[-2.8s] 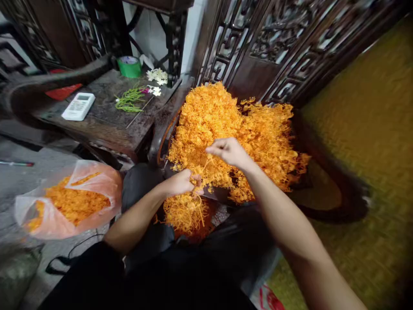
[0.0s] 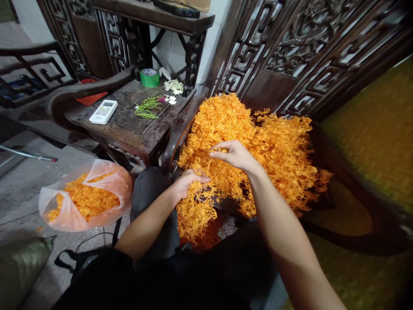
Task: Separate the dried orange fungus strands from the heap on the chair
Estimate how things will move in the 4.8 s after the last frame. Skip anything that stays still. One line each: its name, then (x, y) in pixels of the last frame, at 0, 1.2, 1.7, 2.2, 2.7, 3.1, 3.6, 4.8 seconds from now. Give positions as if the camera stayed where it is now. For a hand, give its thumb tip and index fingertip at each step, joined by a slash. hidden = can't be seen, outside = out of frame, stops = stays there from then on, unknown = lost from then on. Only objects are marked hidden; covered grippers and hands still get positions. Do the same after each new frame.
bunch of dried orange fungus strands: (196, 205) (192, 204) (200, 205) (218, 195) (238, 193) (261, 195) (259, 194) (249, 191)
left hand: (211, 180)/(206, 177) (212, 179)/(204, 180) (219, 187)/(213, 187) (216, 172)/(216, 172) (245, 176)/(243, 173) (243, 127)/(244, 124) (303, 160)/(294, 152) (250, 170)/(245, 164)

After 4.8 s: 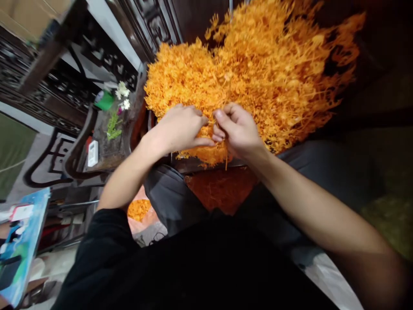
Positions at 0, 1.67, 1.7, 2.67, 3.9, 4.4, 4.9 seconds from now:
bunch of dried orange fungus strands: (213, 148) hidden hidden (274, 144) (275, 148) (257, 152) (226, 154)

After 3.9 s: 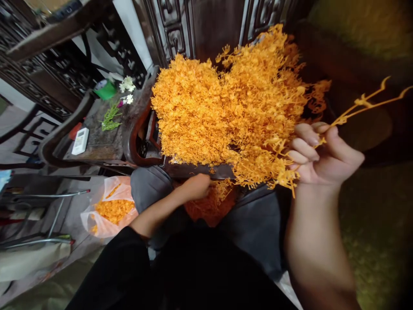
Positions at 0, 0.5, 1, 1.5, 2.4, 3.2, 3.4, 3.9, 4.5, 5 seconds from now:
bunch of dried orange fungus strands: (265, 164) (249, 165) (221, 163) (218, 166) (227, 148) (245, 169) (237, 166) (249, 154) (264, 155) (244, 164)
left hand: (210, 185)/(212, 186) (176, 89)/(182, 79) (212, 142)/(217, 122) (165, 82)/(170, 77) (194, 120)/(192, 120) (186, 84)/(189, 78) (183, 81)/(181, 61) (252, 153)/(238, 154) (201, 114)/(204, 118) (204, 74)/(206, 62)
right hand: (329, 130)/(322, 130) (294, 131)/(293, 133) (256, 129)/(250, 134) (243, 136)/(245, 140) (271, 132)/(272, 135) (303, 136)/(306, 137) (292, 133)/(297, 137) (294, 128)/(291, 136) (336, 135)/(335, 137) (298, 129)/(300, 135)

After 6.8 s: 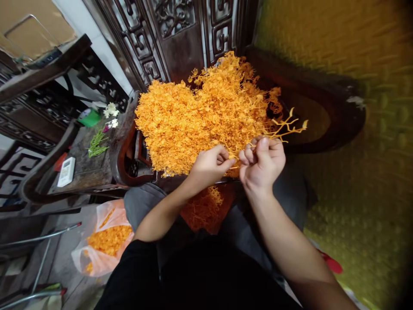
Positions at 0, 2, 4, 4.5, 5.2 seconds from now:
bunch of dried orange fungus strands: (232, 161) (202, 184) (161, 150) (156, 149) (151, 156)
left hand: (235, 159)/(227, 161) (200, 172)/(210, 169) (172, 147)/(179, 162) (159, 145)/(168, 158) (158, 148)/(167, 159)
right hand: (263, 136)/(266, 147) (195, 224)/(184, 227) (171, 129)/(182, 138) (185, 127)/(194, 125) (187, 100)/(192, 105)

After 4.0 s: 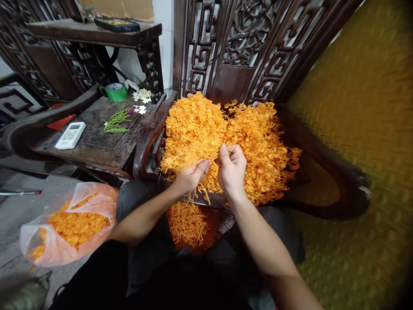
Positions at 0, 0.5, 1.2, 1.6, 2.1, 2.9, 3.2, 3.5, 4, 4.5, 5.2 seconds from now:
bunch of dried orange fungus strands: (196, 158) (191, 155) (179, 158) (177, 152) (174, 149) (173, 148) (176, 150) (178, 152) (183, 158) stops
left hand: (209, 160)/(205, 175) (200, 154)/(196, 167) (194, 154)/(192, 167) (188, 149)/(188, 161) (185, 148)/(188, 160) (183, 151)/(183, 165) (188, 159)/(182, 172) (190, 163)/(181, 173) (193, 167)/(182, 177) (184, 167)/(171, 174) (188, 164)/(177, 172)
right hand: (219, 144)/(221, 156) (228, 147)/(231, 148) (233, 123)/(234, 129) (213, 138)/(210, 133) (192, 144)/(191, 153) (213, 137)/(215, 141) (210, 136)/(197, 148) (223, 120)/(220, 130) (203, 126)/(206, 136) (200, 147)/(204, 155) (214, 145)/(223, 141)

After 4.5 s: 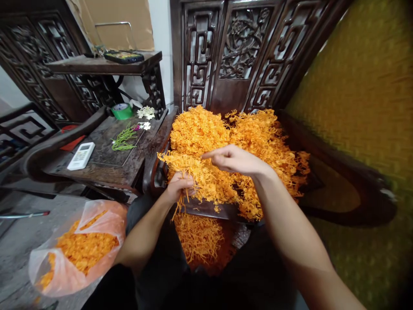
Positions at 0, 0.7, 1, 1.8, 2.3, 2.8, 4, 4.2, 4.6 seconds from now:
bunch of dried orange fungus strands: (192, 171) (193, 170) (190, 166) (186, 165) (182, 164) (179, 167) (197, 170) stops
left hand: (194, 183)/(181, 189) (198, 178)/(186, 186) (201, 174)/(191, 185) (199, 162)/(194, 172) (195, 167)/(189, 177) (192, 170)/(186, 181) (211, 190)/(196, 197) stops
right hand: (209, 161)/(213, 168) (221, 157)/(230, 152) (206, 163)/(205, 165) (195, 146)/(203, 152) (210, 109)/(210, 109) (196, 108)/(201, 88) (215, 168)/(215, 171) (212, 180)/(220, 183) (228, 154)/(233, 162)

